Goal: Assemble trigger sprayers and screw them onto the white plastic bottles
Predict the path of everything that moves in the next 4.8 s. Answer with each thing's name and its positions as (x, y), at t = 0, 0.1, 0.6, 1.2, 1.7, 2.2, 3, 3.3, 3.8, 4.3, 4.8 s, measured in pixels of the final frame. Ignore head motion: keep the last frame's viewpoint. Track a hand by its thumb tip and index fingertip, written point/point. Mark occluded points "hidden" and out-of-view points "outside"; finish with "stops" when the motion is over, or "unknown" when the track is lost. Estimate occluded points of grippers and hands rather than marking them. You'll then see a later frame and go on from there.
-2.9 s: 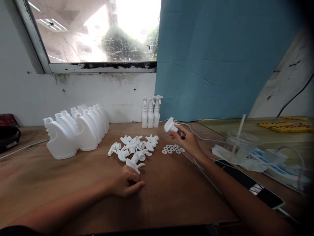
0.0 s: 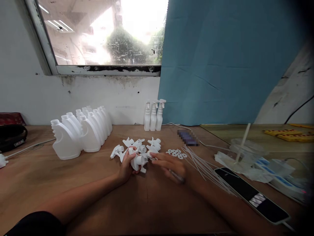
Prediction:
white trigger sprayer head: (138, 162) (139, 164) (146, 173) (148, 173) (148, 177) stops
small screwdriver tool: (174, 174) (180, 160) (188, 143) (188, 153) (195, 165) (207, 178) (176, 122) (179, 123) (182, 128) (213, 129) (209, 123)
white plastic bottle: (147, 121) (147, 121) (147, 121) (147, 121) (147, 121) (148, 122) (140, 144) (148, 139) (140, 146) (122, 165) hidden
white trigger sprayer head: (148, 105) (148, 105) (148, 105) (148, 105) (148, 105) (149, 105) (166, 107) (168, 106) (165, 112) (221, 110) (186, 117)
small white washer: hidden (167, 156) (174, 161) stops
thin plastic dip tube: hidden hidden hidden hidden hidden hidden hidden hidden hidden (172, 133) (204, 146)
left hand: (136, 153)/(137, 152) (139, 157)/(139, 156) (150, 171)/(147, 171) (152, 172)/(153, 167) (152, 152)/(152, 146) (153, 119)/(151, 112) (157, 143)/(149, 123) (163, 143)/(153, 122) (151, 146)/(155, 130) (123, 159)/(141, 153) unknown
right hand: (164, 167)/(153, 162) (168, 156)/(160, 153) (179, 142)/(176, 147) (190, 158)/(193, 160) (189, 161)/(189, 165) (195, 166)/(191, 167) (164, 123)/(162, 118) (161, 117)/(164, 111) (161, 125)/(158, 114) (201, 128)/(175, 115) (191, 117)/(198, 122)

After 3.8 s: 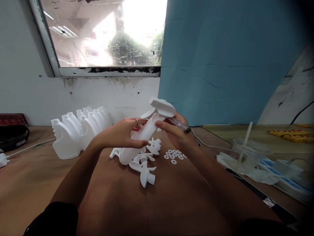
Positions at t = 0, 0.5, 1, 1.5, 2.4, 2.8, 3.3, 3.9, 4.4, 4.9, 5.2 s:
small screwdriver tool: (179, 125) (208, 123) (208, 122) (196, 133) (193, 132) (169, 152) (174, 159) (163, 170) (171, 160) (170, 160) (161, 167)
white plastic bottle: (136, 143) (118, 161) hidden hidden (85, 142) stops
white trigger sprayer head: (161, 108) (215, 104) (185, 116) (183, 133) (177, 130) (152, 148) (142, 153) (142, 154) (143, 156) (141, 154) (141, 154)
thin plastic dip tube: hidden (168, 129) (203, 145) (199, 157) hidden hidden hidden hidden hidden hidden hidden
left hand: (148, 143)/(153, 128) (119, 156)/(138, 151) unknown
right hand: (158, 121)/(156, 111) (196, 123)/(172, 111) (190, 116)/(197, 121) (186, 132)/(187, 135) (180, 129)/(179, 132) (156, 148)/(156, 153) (160, 153)/(160, 153) (156, 161)/(158, 169) (157, 159)/(162, 163) (155, 158)/(153, 158) (152, 164)/(145, 157)

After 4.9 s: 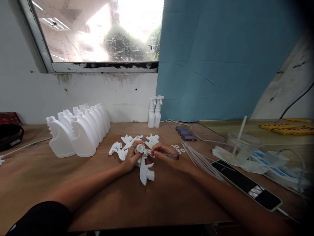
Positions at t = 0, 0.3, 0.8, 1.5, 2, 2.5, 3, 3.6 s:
small screwdriver tool: (168, 155) (160, 162) (180, 142) (188, 138) (190, 137) (190, 138) (190, 129) (174, 118)
white trigger sprayer head: (140, 149) (141, 149) (138, 139) (136, 140) hidden hidden hidden hidden
white plastic bottle: (151, 117) (151, 117) (151, 117) (151, 117) (151, 117) (152, 114) (147, 120) (139, 135)
white trigger sprayer head: (153, 100) (153, 100) (153, 100) (153, 100) (153, 100) (153, 101) (159, 85) (165, 105)
left hand: (144, 150)/(143, 148) (145, 151)/(144, 147) (140, 143)/(143, 138) (138, 144)/(139, 138) (152, 128)/(153, 122) (154, 124)/(152, 121) (137, 127)/(139, 122) (150, 140)/(147, 120)
right hand: (154, 153)/(152, 153) (151, 159)/(144, 153) (167, 139)/(161, 140) (175, 140)/(184, 148) (180, 141)/(187, 146) (182, 139)/(187, 145) (179, 127)/(174, 128) (157, 111)/(159, 116)

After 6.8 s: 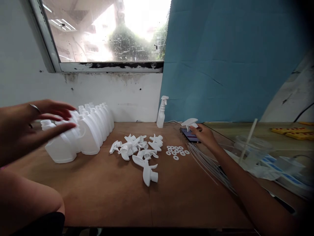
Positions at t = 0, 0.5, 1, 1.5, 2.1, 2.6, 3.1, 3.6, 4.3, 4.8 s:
small screwdriver tool: (199, 127) (200, 129) (199, 128) (185, 134) (172, 168) (178, 158) (169, 170) (170, 164) (172, 162) (160, 175)
white trigger sprayer head: (190, 123) (190, 124) (189, 124) (171, 132) (157, 162) (140, 165) (137, 161) (137, 163) (140, 166) (137, 160)
right hand: (192, 127)/(192, 128) (190, 127)/(191, 128) (189, 127)/(190, 129) (176, 132)/(180, 139) (160, 169)/(163, 167) (171, 153)/(162, 143) (161, 166)/(155, 167) (160, 158)/(157, 167) (161, 157)/(159, 166) (152, 175)/(146, 170)

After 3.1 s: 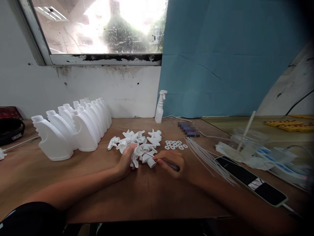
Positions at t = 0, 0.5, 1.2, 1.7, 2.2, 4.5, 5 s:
small screwdriver tool: (169, 164) (169, 158) (172, 156) (160, 169) (178, 157) (161, 114) (163, 115)
white trigger sprayer head: (136, 156) (136, 159) (139, 162) (135, 156) (138, 161) (135, 168) (135, 168)
left hand: (137, 143)/(137, 153) (140, 146)/(138, 153) (145, 149)/(143, 155) (138, 143)/(140, 159) (140, 147)/(139, 155) unknown
right hand: (160, 160)/(155, 162) (159, 152)/(156, 161) (160, 151)/(159, 160) (152, 170)/(145, 164) (162, 150)/(153, 144) (157, 116)/(161, 116) (159, 118)/(163, 119)

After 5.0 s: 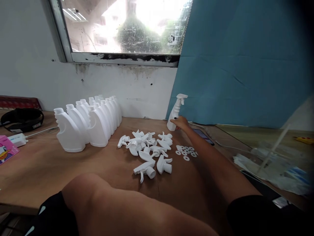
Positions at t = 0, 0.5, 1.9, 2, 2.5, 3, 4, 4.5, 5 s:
small screwdriver tool: (176, 119) (180, 117) (206, 122) (214, 125) (222, 124) (295, 105) (222, 129) (219, 131) (215, 132)
white plastic bottle: (173, 119) (174, 116) (158, 141) (160, 143) (156, 144) (129, 141) (95, 138) (91, 136) (87, 134)
white trigger sprayer head: (182, 98) (192, 92) (190, 101) (189, 104) (187, 104) (292, 59) (201, 128) (203, 126) (206, 125)
thin plastic dip tube: hidden hidden hidden hidden hidden (194, 112) (221, 156) hidden hidden
right hand: (171, 121)/(175, 123) (172, 118)/(175, 120) (185, 114)/(184, 116) (186, 115)/(184, 115) (195, 118)/(186, 108) (255, 78)/(232, 80) (205, 125)/(214, 133) unknown

